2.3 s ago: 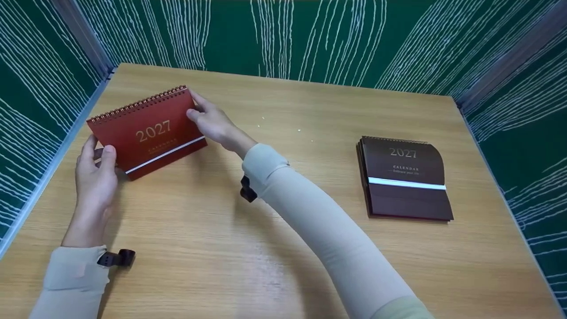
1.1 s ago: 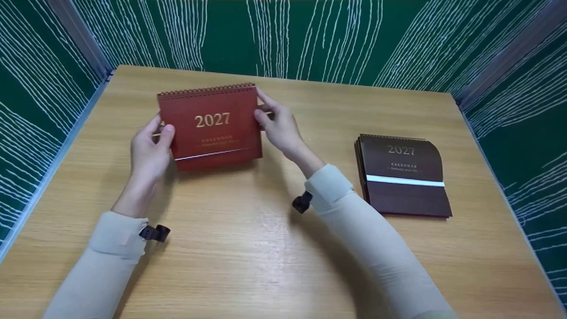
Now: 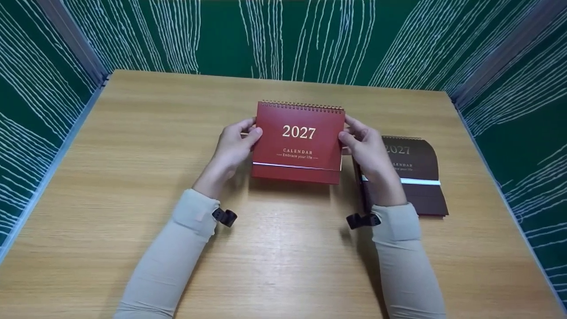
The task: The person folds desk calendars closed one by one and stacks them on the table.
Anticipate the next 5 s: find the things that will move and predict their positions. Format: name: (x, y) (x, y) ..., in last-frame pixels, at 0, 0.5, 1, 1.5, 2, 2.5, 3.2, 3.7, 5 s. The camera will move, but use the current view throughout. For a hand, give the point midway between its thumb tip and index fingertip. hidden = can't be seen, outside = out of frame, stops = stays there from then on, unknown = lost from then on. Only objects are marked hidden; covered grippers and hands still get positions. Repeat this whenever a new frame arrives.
red desk calendar: (299, 143) (294, 147) (293, 149) (293, 150) (293, 149) (293, 153) (291, 159) stops
left hand: (271, 121) (269, 126) (271, 126) (270, 125) (270, 127) (270, 131) stops
right hand: (351, 121) (346, 126) (346, 125) (345, 125) (343, 127) (342, 131) (336, 138) (335, 140) (338, 134)

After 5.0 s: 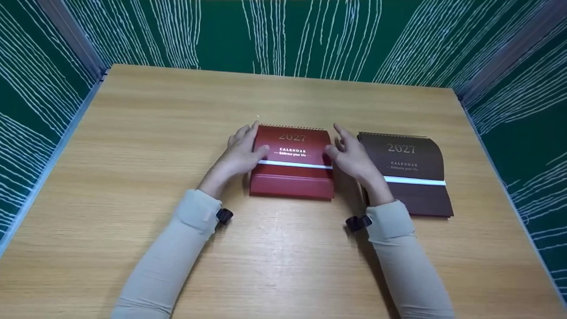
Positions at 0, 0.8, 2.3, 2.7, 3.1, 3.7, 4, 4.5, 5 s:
left hand: (275, 130) (287, 132) (291, 147) (291, 147) (290, 148) (290, 148) (290, 148) (281, 136) (267, 127)
right hand: (341, 132) (321, 134) (314, 148) stops

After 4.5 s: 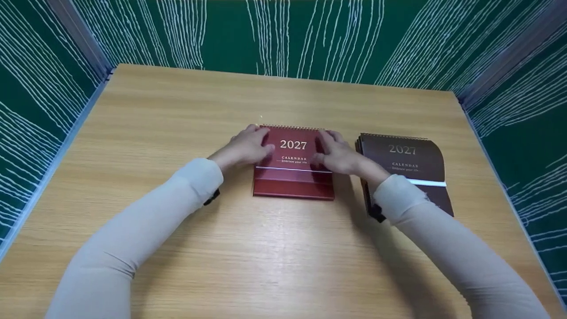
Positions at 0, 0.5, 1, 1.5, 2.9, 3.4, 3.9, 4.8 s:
red desk calendar: (293, 161) (294, 162) (294, 162) (294, 162) (290, 155) (294, 139) (306, 135) (372, 148)
left hand: (284, 136) (270, 127) (266, 136) (268, 140) (268, 142) (269, 131) (282, 125) (345, 136)
right hand: (328, 140) (347, 134) (351, 140) (350, 143) (336, 142) (341, 130) (354, 125) (417, 135)

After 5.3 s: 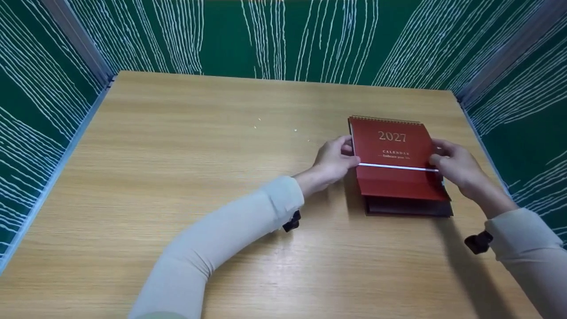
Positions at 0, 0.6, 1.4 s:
red desk calendar: (396, 158) (408, 169) (405, 172)
left hand: (367, 146) (380, 157) (377, 160)
right hand: (439, 145) (452, 155) (451, 159)

